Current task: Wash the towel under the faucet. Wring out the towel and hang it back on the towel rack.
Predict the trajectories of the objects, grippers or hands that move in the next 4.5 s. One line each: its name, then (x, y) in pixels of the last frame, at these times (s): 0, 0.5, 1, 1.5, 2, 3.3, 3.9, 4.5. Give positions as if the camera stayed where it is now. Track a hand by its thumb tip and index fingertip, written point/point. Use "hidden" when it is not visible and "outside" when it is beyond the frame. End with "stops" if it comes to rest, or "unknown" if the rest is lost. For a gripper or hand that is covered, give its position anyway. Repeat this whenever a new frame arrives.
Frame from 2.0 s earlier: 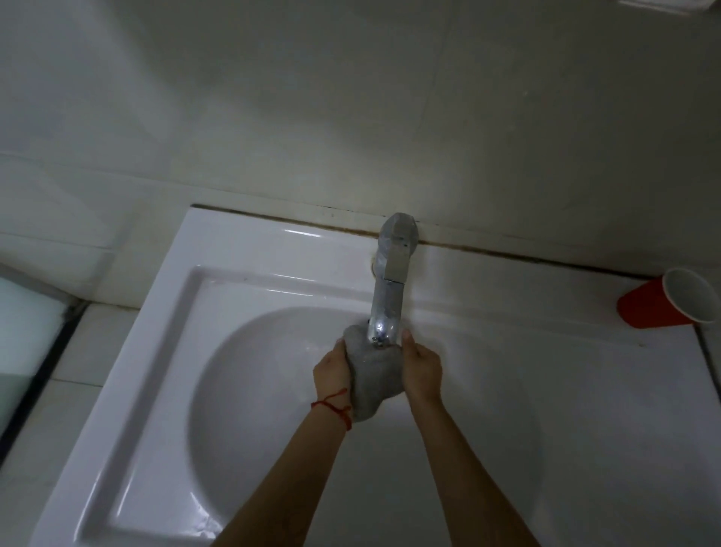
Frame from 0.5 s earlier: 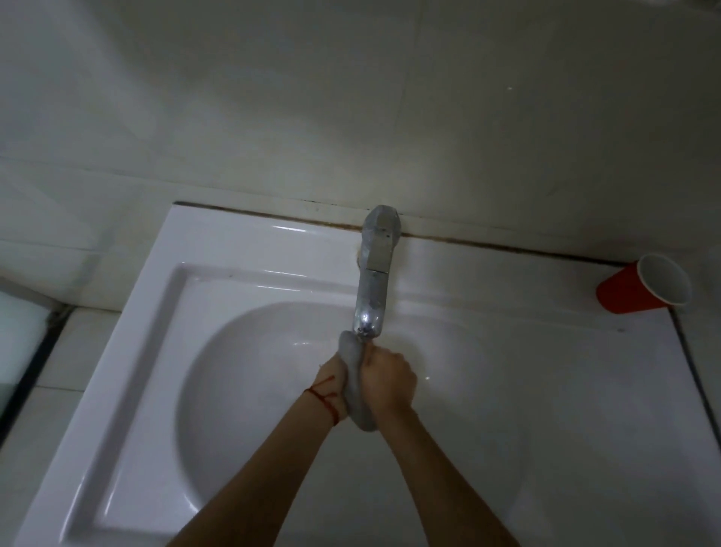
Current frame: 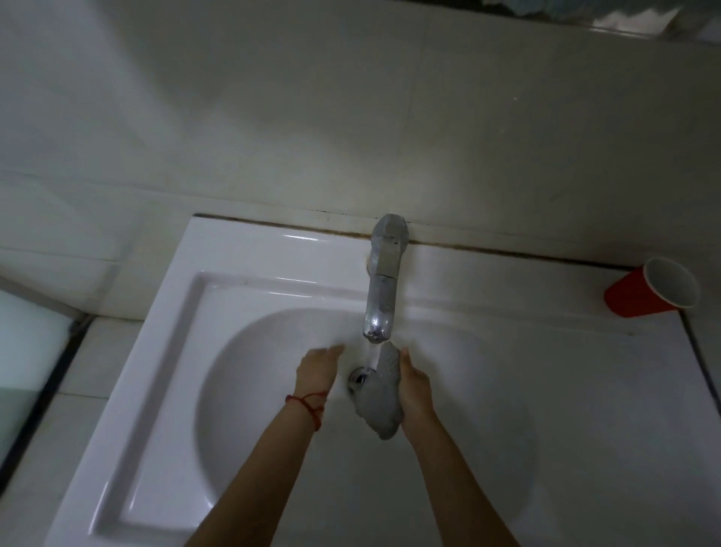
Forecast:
gray towel: (381, 395) (375, 400) (374, 419) (376, 419) (365, 407) (354, 439) (373, 434) (375, 425)
left hand: (338, 339)/(341, 344) (390, 263)/(397, 285) (350, 331)/(360, 350) (370, 408)/(369, 399) (355, 401)/(342, 397) (364, 448)/(359, 446) (368, 445)/(354, 433) (366, 434)/(361, 422)
right hand: (401, 348)/(380, 365) (401, 352)/(378, 370) (379, 361)/(380, 394) (385, 424)/(395, 393) (404, 384)/(408, 386) (420, 415)/(421, 384) (388, 446)/(387, 428) (384, 434)/(384, 409)

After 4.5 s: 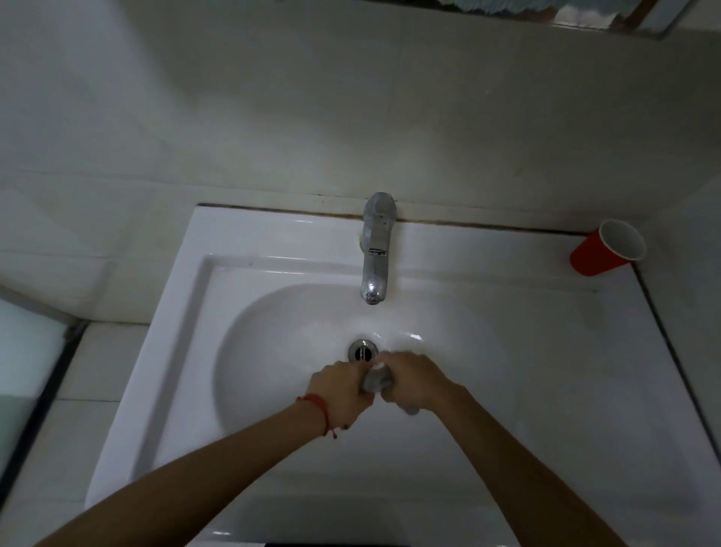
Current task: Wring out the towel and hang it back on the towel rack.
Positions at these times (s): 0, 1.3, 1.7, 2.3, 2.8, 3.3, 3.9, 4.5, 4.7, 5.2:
gray towel: (376, 379) (380, 377) (356, 405) (369, 381) (380, 377) (374, 394) (312, 372) outside outside outside
left hand: (369, 385)/(364, 377) (372, 379)/(370, 357) (382, 381)/(393, 417) (359, 383)/(356, 380) (373, 370)/(381, 353) (363, 383)/(373, 365) (323, 390)/(295, 384) outside outside unknown
right hand: (384, 386)/(383, 367) (383, 395)/(377, 374) (383, 361)/(389, 360) (386, 380)/(388, 377) (381, 399)/(380, 391) (378, 417)/(389, 413) (327, 345)/(335, 350) outside outside outside

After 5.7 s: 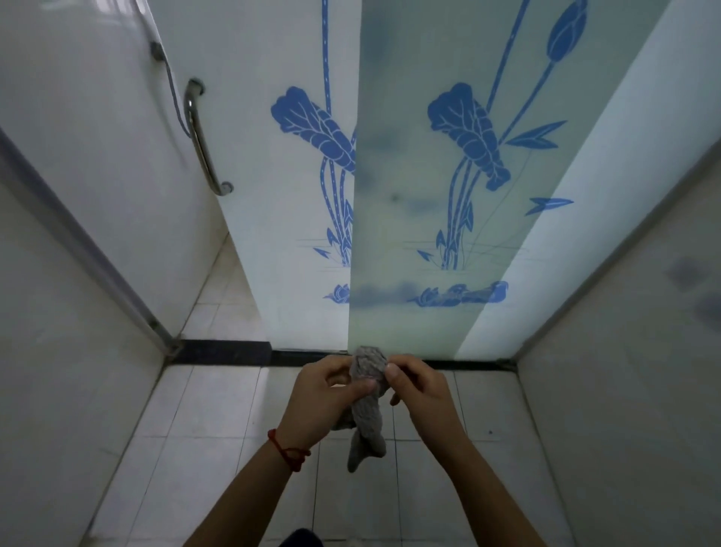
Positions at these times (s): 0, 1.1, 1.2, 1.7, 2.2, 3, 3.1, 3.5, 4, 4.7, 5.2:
gray towel: (366, 406) (478, 247) (499, 253) (588, 241) (627, 245) (641, 261) (645, 268) (648, 283) (703, 215) outside outside
left hand: (377, 377)/(377, 364) (485, 245)/(479, 240) (500, 246)/(496, 243) (596, 196)/(608, 224) (657, 246)/(644, 241) (667, 261)/(658, 256) (655, 252)/(651, 251) (677, 264)/outside outside outside outside
right hand: (382, 367)/(374, 368) (503, 239)/(498, 243) (530, 247)/(519, 252) (650, 261)/(636, 253) (684, 227)/(683, 230) (700, 253)/(673, 258) outside/(698, 269) (684, 231)/(682, 238) outside/(697, 251) outside unknown

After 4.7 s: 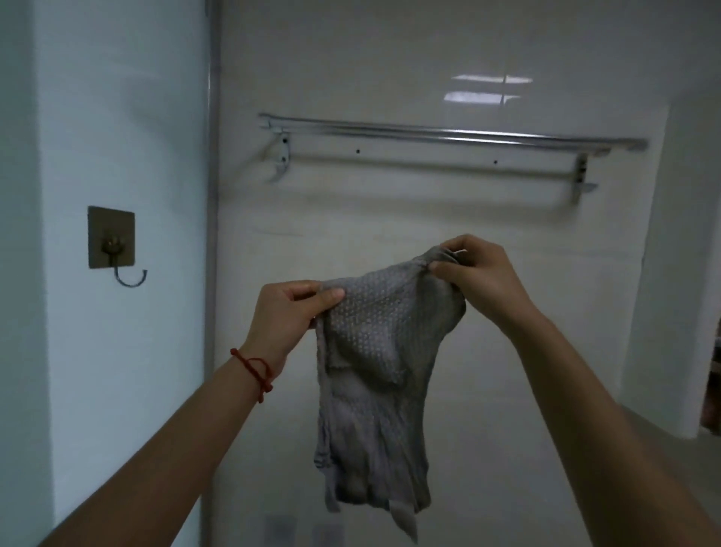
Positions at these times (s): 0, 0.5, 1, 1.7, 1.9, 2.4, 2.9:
gray towel: (377, 383) (390, 273) (369, 196) (350, 209) (349, 208) (352, 206) (358, 189)
left hand: (343, 289)/(344, 285) (353, 165)/(351, 169) (332, 74)/(327, 81) (325, 113)/(320, 109) (334, 110)/(330, 121) (320, 136)/(324, 126) (331, 105)/(330, 108)
right hand: (427, 263)/(430, 254) (440, 130)/(438, 118) (411, 49)/(412, 37) (358, 93)/(370, 110) (335, 132)/(367, 138) (359, 142)/(365, 122) (377, 107)/(385, 117)

